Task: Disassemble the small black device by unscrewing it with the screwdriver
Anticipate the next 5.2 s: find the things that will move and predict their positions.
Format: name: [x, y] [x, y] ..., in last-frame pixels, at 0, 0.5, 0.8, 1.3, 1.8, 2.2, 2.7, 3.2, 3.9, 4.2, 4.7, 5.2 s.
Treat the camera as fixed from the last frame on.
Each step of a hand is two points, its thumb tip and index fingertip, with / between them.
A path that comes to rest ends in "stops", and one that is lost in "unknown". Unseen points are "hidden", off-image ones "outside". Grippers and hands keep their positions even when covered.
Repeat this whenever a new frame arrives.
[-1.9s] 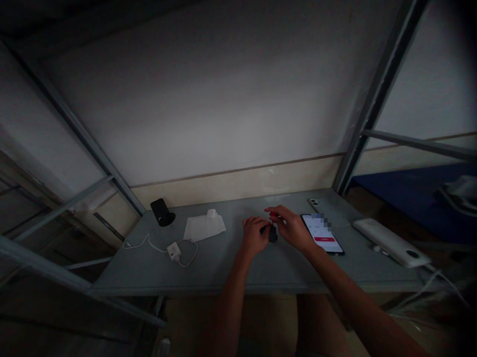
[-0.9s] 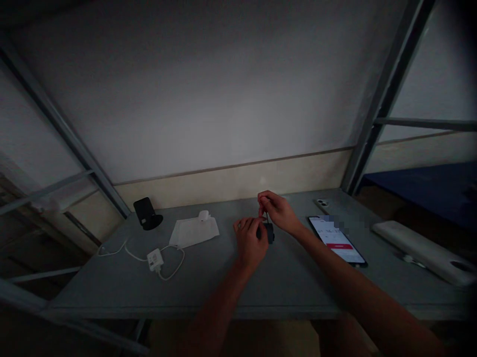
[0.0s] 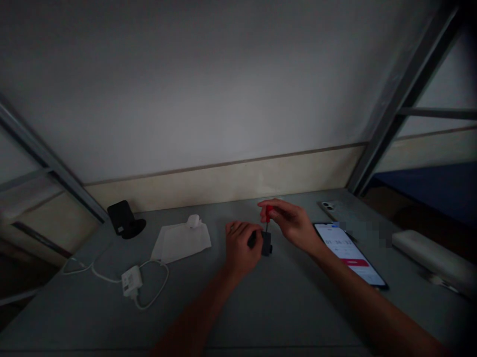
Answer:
small black device with circuit board: [265, 243] [265, 244] [266, 245] [267, 246] [266, 246] [253, 243] [252, 237] [257, 244] stops
left hand: [259, 232]/[264, 232] [265, 237]/[268, 233] [268, 240]/[269, 235] [269, 241]/[269, 236] [270, 241]/[270, 235] [247, 222]/[250, 227] [261, 246]/[260, 233] [263, 239]/[259, 234] [264, 244]/[264, 237] [265, 244]/[265, 238] [265, 243]/[265, 239] [261, 241]/[263, 237]
right hand: [268, 213]/[259, 208] [270, 211]/[265, 205] [271, 212]/[263, 209] [271, 215]/[263, 212] [271, 216]/[271, 216] [274, 200]/[273, 200] [273, 204]/[269, 200] [268, 211]/[265, 204] [263, 217]/[260, 211] [264, 217]/[262, 210] [263, 218]/[259, 219] [263, 220]/[256, 218]

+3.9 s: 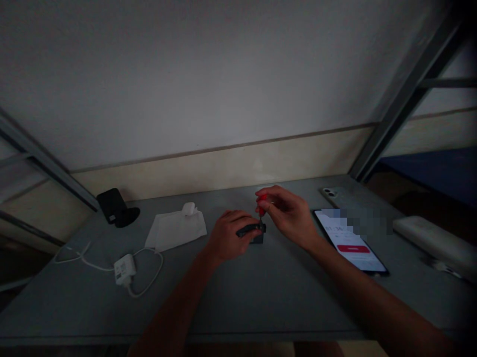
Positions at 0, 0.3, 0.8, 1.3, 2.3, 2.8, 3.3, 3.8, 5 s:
red-handled screwdriver: [262, 207] [262, 208] [261, 209] [259, 209] [261, 209] [262, 209] [259, 207] [274, 198] [262, 202]
small black device with circuit board: [253, 233] [254, 233] [254, 232] [255, 232] [256, 232] [256, 233] [257, 232] [259, 233] [266, 241]
right hand: [260, 204]/[257, 198] [260, 204]/[258, 197] [260, 205]/[255, 206] [259, 207]/[252, 205] [261, 208]/[252, 206] [262, 208]/[254, 210] [258, 210]/[251, 207] [279, 192]/[278, 184] [261, 204]/[266, 193]

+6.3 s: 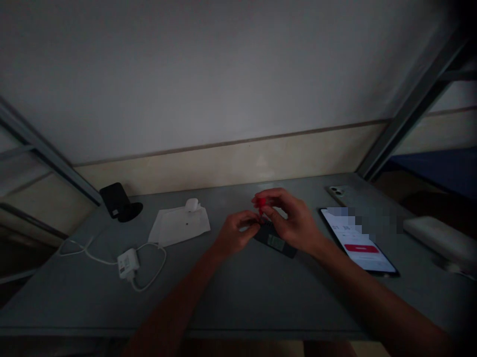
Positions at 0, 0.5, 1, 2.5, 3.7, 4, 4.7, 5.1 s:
red-handled screwdriver: [261, 203] [264, 206] [264, 203] [270, 203] hidden hidden [285, 195] [287, 189]
small black device with circuit board: [275, 239] [276, 240] [276, 239] [273, 239] [270, 234] [273, 228] [275, 228] [262, 224]
left hand: [263, 227]/[264, 225] [260, 229]/[265, 226] [261, 228]/[266, 225] [260, 224]/[261, 227] [198, 204]/[201, 206] [254, 239]/[256, 214] [265, 236]/[266, 226] [252, 216]/[256, 214]
right hand: [263, 210]/[257, 201] [264, 211]/[256, 203] [263, 209]/[254, 199] [275, 200]/[268, 197] [259, 224]/[253, 211] [268, 212]/[264, 206] [282, 188]/[282, 187] [288, 184]/[288, 181]

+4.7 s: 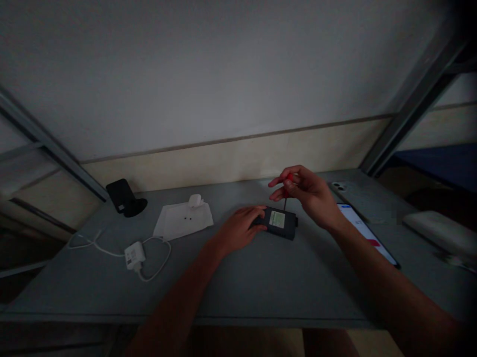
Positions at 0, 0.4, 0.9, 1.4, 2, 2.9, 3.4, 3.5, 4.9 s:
red-handled screwdriver: [287, 188] [290, 182] [284, 183] [286, 185] [283, 187] [281, 190] [282, 189] [283, 187] [295, 178]
small black device with circuit board: [277, 222] [265, 218] stops
left hand: [267, 229]/[268, 220] [255, 210]/[258, 208] [267, 220]/[262, 209] [266, 220]/[261, 209] [266, 220]/[261, 209] [263, 218]/[259, 212] [261, 219]/[258, 212] [263, 219]/[262, 211] [266, 200]/[264, 203]
right hand: [284, 182]/[284, 181] [290, 178]/[290, 175] [279, 183]/[280, 180] [282, 183]/[280, 178] [281, 184]/[274, 179] [283, 186]/[274, 185] [280, 186]/[274, 179] [283, 184]/[273, 177] [299, 173]/[297, 167]

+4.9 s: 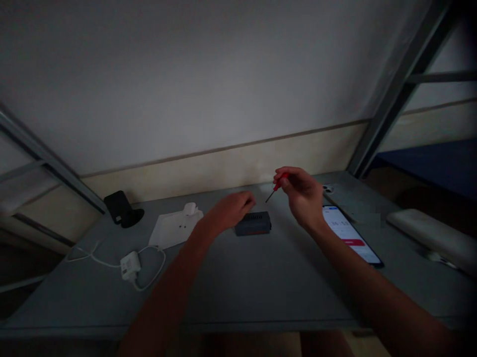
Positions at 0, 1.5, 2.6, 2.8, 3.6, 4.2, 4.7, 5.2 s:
red-handled screwdriver: [277, 184] [284, 185] [265, 199] stops
small black device with circuit board: [253, 224] [269, 228] [258, 223] [259, 223] stops
left hand: [254, 206]/[253, 209] [274, 234]/[273, 213] [253, 223]/[267, 216] [254, 223]/[268, 216] [255, 222]/[269, 216] [253, 223]/[269, 215] [255, 224]/[268, 216] [265, 221]/[267, 219]
right hand: [281, 180]/[278, 175] [292, 172]/[293, 170] [266, 192]/[264, 193] [260, 198]/[261, 195] [262, 199]/[255, 198] [261, 201]/[254, 198] [260, 198]/[255, 198] [265, 196]/[255, 192]

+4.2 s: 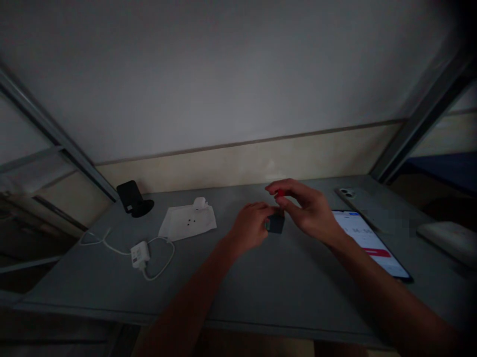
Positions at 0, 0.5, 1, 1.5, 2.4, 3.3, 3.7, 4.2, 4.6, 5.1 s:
red-handled screwdriver: [280, 196] [283, 198] [284, 196] [302, 187] [295, 194] hidden hidden [281, 194] [271, 200] [271, 202]
small black device with circuit board: [274, 222] [275, 222] [277, 223] [279, 224] [263, 223] [272, 211] [278, 207] [274, 223] [275, 227] [275, 226]
black device cover: hidden hidden hidden hidden hidden [249, 211] [236, 197] stops
left hand: [266, 221]/[283, 214] [268, 222]/[282, 215] [280, 220]/[282, 219] [277, 221]/[281, 220] [205, 210]/[205, 210] [248, 219]/[246, 214] [233, 203]/[227, 192] [267, 224]/[265, 206] [265, 230]/[269, 209] [266, 231]/[269, 210]
right hand: [279, 198]/[272, 195] [279, 196]/[273, 195] [285, 194]/[273, 189] [308, 179]/[305, 176] [289, 185]/[277, 186] [274, 212]/[271, 199] [280, 217]/[275, 201] [279, 196]/[273, 193] [267, 203]/[269, 202] [266, 204]/[267, 204]

